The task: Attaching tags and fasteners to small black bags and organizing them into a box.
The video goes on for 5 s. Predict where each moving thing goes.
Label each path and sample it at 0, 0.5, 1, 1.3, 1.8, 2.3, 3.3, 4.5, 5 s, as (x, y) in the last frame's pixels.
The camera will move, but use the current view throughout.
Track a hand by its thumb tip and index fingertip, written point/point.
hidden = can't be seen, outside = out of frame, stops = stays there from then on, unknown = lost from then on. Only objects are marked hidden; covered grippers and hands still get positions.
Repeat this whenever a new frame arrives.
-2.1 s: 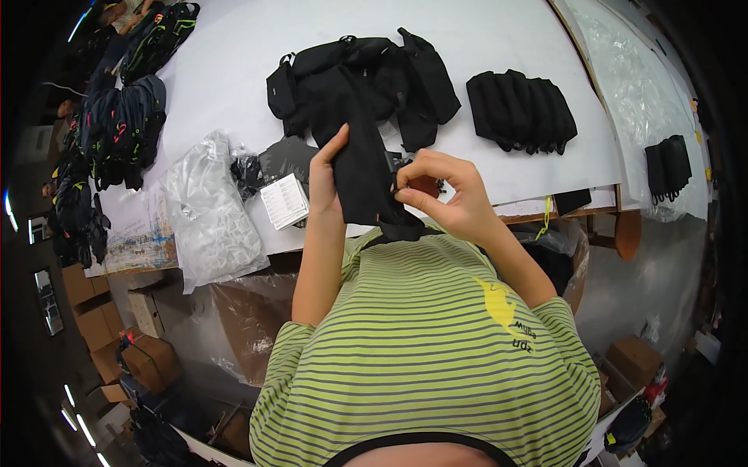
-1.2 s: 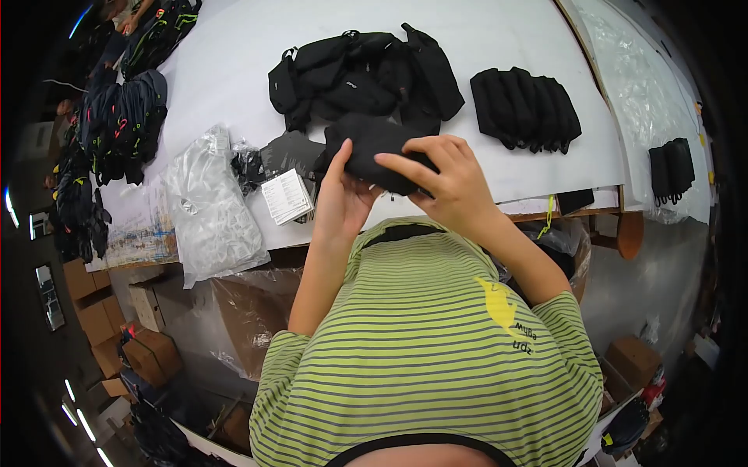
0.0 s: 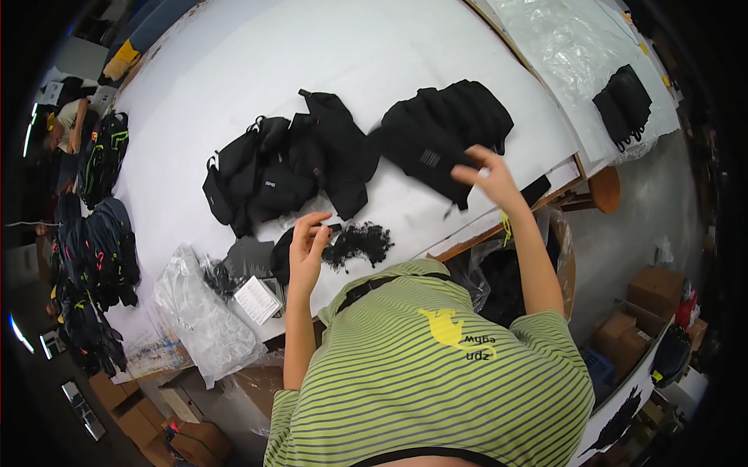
black zip pouch: (423, 158) (445, 109) (448, 111) (438, 125) (428, 131) stops
hang tag cards: (257, 300) (257, 300) (251, 288) (254, 288) (242, 291) (241, 287) (328, 276) (335, 295) (359, 256)
black tag string: hidden hidden hidden hidden (386, 223) (424, 209) (349, 249) (338, 269) (341, 229)
left hand: (325, 228)/(331, 219) (314, 242)/(320, 238) (255, 279)/(234, 281) (264, 278)/(234, 286) (251, 282)/(223, 290) (240, 285)/(214, 288) (336, 268)/(326, 253) (326, 276)/(330, 271) (333, 216)/(333, 215)
right hand: (452, 179)/(454, 166) (450, 129)/(456, 111) (456, 129)/(466, 113) (448, 139)/(459, 119) (390, 229)/(391, 221) (448, 198)/(448, 194) (356, 254)/(360, 249) (345, 270)/(347, 263) (350, 242)/(354, 245)

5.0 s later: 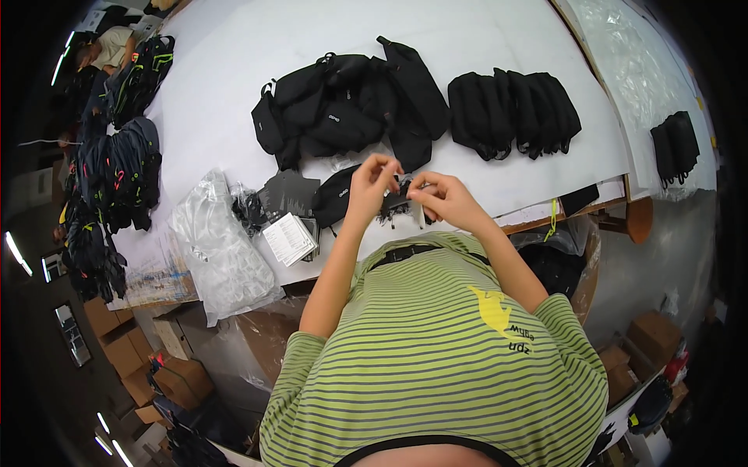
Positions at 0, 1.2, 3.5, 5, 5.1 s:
black zip pouch: (378, 99) (392, 174) (388, 248) (373, 259) (369, 256)
black tag string: (402, 181) (398, 203) (405, 235) hidden hidden
left hand: (395, 166)/(394, 166) (393, 204)/(392, 199) (402, 232)/(402, 225) (364, 282)/(356, 275) (357, 277)/(354, 272)
right hand: (412, 195)/(414, 200) (406, 210)/(408, 204) (412, 238)/(421, 242) (395, 226)/(382, 210) (394, 230)/(385, 209)

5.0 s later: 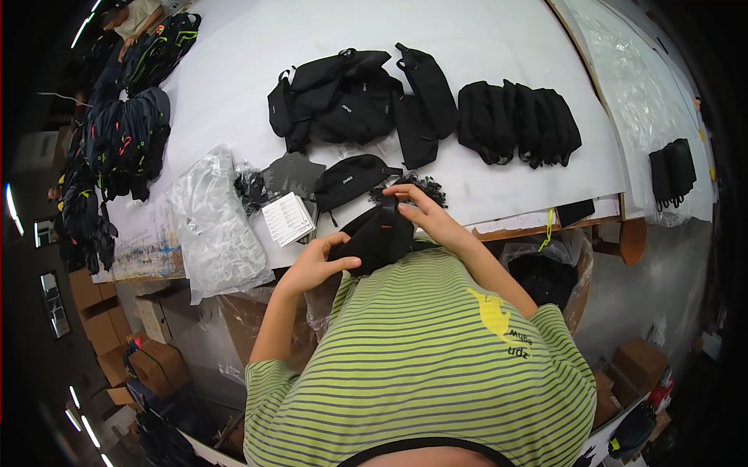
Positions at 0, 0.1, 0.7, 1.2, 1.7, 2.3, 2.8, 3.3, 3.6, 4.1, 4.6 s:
black zip pouch: (374, 238) (370, 236) (369, 235) (355, 242) (350, 236) (386, 230) (395, 225) (404, 226) (403, 228) (412, 224) (408, 193)
hang tag cards: hidden hidden hidden (448, 219) (462, 201) (428, 152) (419, 160) (453, 133) hidden hidden hidden
black tag string: hidden hidden hidden (412, 195) (409, 206) hidden hidden (471, 182) hidden hidden hidden
left hand: (361, 262)/(354, 256) (355, 257)/(351, 253) (353, 254)/(345, 243) (345, 255)/(334, 253) (342, 248)/(331, 246) (367, 246)/(358, 239) (381, 248)/(366, 238) (385, 251)/(375, 237) (396, 234)/(390, 218) (350, 150)/(338, 152) (343, 146)/(334, 138)
right hand: (400, 207)/(387, 193) (397, 213)/(390, 193) (406, 209)/(406, 189) (433, 202)/(431, 180) (458, 220)/(458, 206) (443, 149)/(426, 161) (428, 156)/(415, 167) (459, 134)/(468, 153) (409, 215)/(421, 204) (432, 240)/(435, 218) (431, 212)/(434, 200)

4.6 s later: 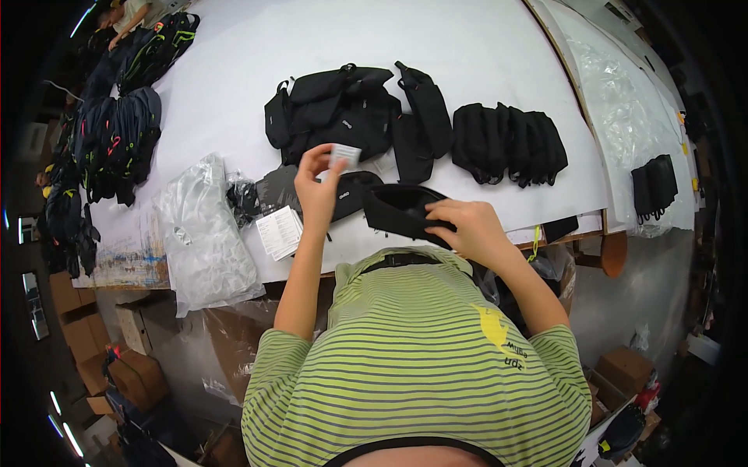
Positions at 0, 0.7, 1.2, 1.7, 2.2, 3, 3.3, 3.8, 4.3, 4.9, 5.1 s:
black zip pouch: (409, 212) (361, 193) (412, 226) (369, 201) (364, 200) (396, 209) (410, 243) (549, 123) (520, 135) (532, 139) (532, 139)
black zip pouch: (427, 110) (427, 110) (427, 110) (427, 110) (427, 110) (427, 110) (427, 110) (427, 110) (427, 110) (428, 100) (412, 84)
black zip pouch: (411, 149) (411, 149) (411, 149) (411, 149) (411, 149) (411, 149) (411, 149) (411, 149) (411, 149) (409, 144) (400, 131)
left hand: (344, 163)/(335, 155) (357, 188)/(341, 168) (409, 200)/(412, 194) (355, 170)/(364, 168) (343, 167)/(356, 168) (358, 209)/(335, 180) (373, 240)/(365, 222) (300, 211)/(301, 208) (267, 232)/(240, 230) (436, 172)/(449, 152) (421, 147)/(430, 126)
right hand: (431, 231)/(434, 220) (429, 193)/(427, 202) (439, 160)/(437, 148) (410, 223)/(413, 219) (397, 244)/(403, 240) (426, 225)/(415, 197) (437, 248)/(420, 226) (537, 149)/(556, 132) (515, 153)/(527, 143) (453, 164)/(453, 142) (469, 174)/(469, 151)

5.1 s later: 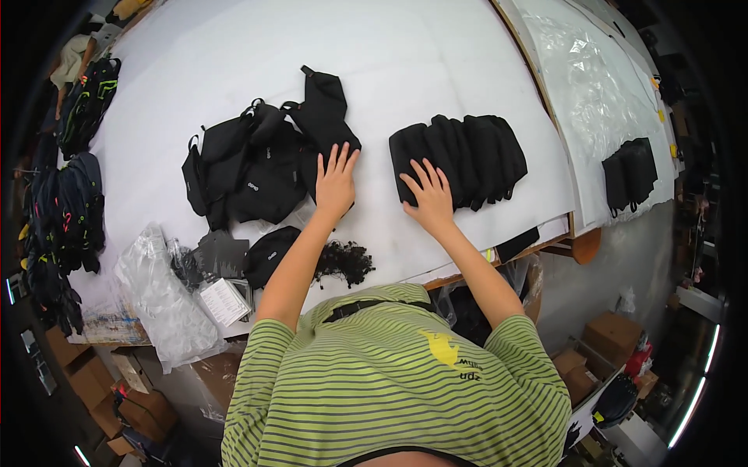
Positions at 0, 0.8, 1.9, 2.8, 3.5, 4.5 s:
black zip pouch: (445, 152) (445, 152) (445, 152) (431, 151) (415, 194) (416, 197)
black zip pouch: (318, 169) (328, 181) stops
black zip pouch: (403, 161) (361, 202) (363, 209) (366, 201) (366, 197) (369, 195)
black zip pouch: (417, 154) (384, 206) (383, 212) (381, 206) stops
black zip pouch: (434, 154) (422, 172) (409, 171) (399, 196) stops
black zip pouch: (462, 161) (462, 161) (462, 161) (462, 161) (462, 161) (432, 184)
left hand: (350, 175)/(356, 150) (378, 215)/(355, 211) (395, 221)/(349, 192) (404, 225)/(404, 196) (406, 221)/(407, 194) (415, 219)/(417, 191)
right hand: (406, 198)/(404, 174) (395, 210)/(392, 197) (407, 202)/(409, 191) (424, 204)/(429, 188) (431, 220)/(420, 198) (438, 206)/(448, 173)

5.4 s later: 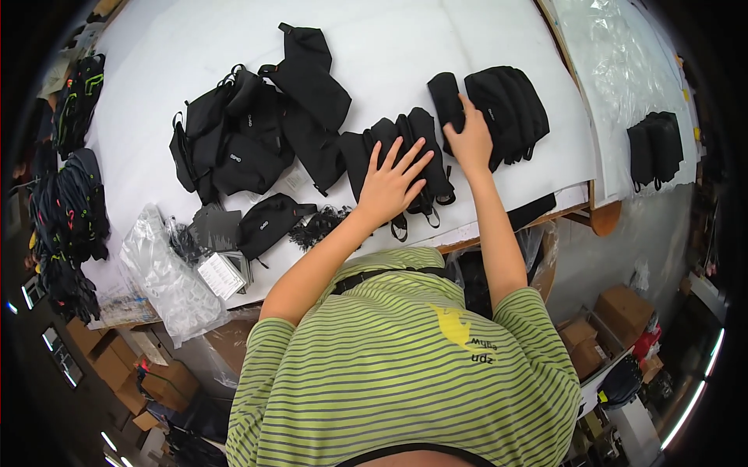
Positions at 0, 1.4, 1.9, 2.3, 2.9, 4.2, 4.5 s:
black zip pouch: (448, 110) (444, 150) (450, 150) (459, 140) stops
black zip pouch: (430, 154) (426, 146) (429, 143) stops
black zip pouch: (490, 117) (490, 117) (490, 117) (489, 108) (467, 144) (454, 141) (455, 141)
black zip pouch: (510, 113) (510, 113) (510, 113) (510, 113) (510, 113) (485, 127) hidden
left hand: (423, 181)/(432, 153) (417, 183)/(434, 173) (431, 178)/(447, 161) (441, 177)/(452, 150) (463, 139)/(471, 116) (476, 169)/(491, 140) unknown
right hand: (453, 125)/(464, 95) (449, 155)/(446, 137) (453, 155)/(450, 141) (498, 134)/(507, 112) (474, 160)/(482, 139) (498, 137)/(496, 122) (517, 128)/(532, 111)

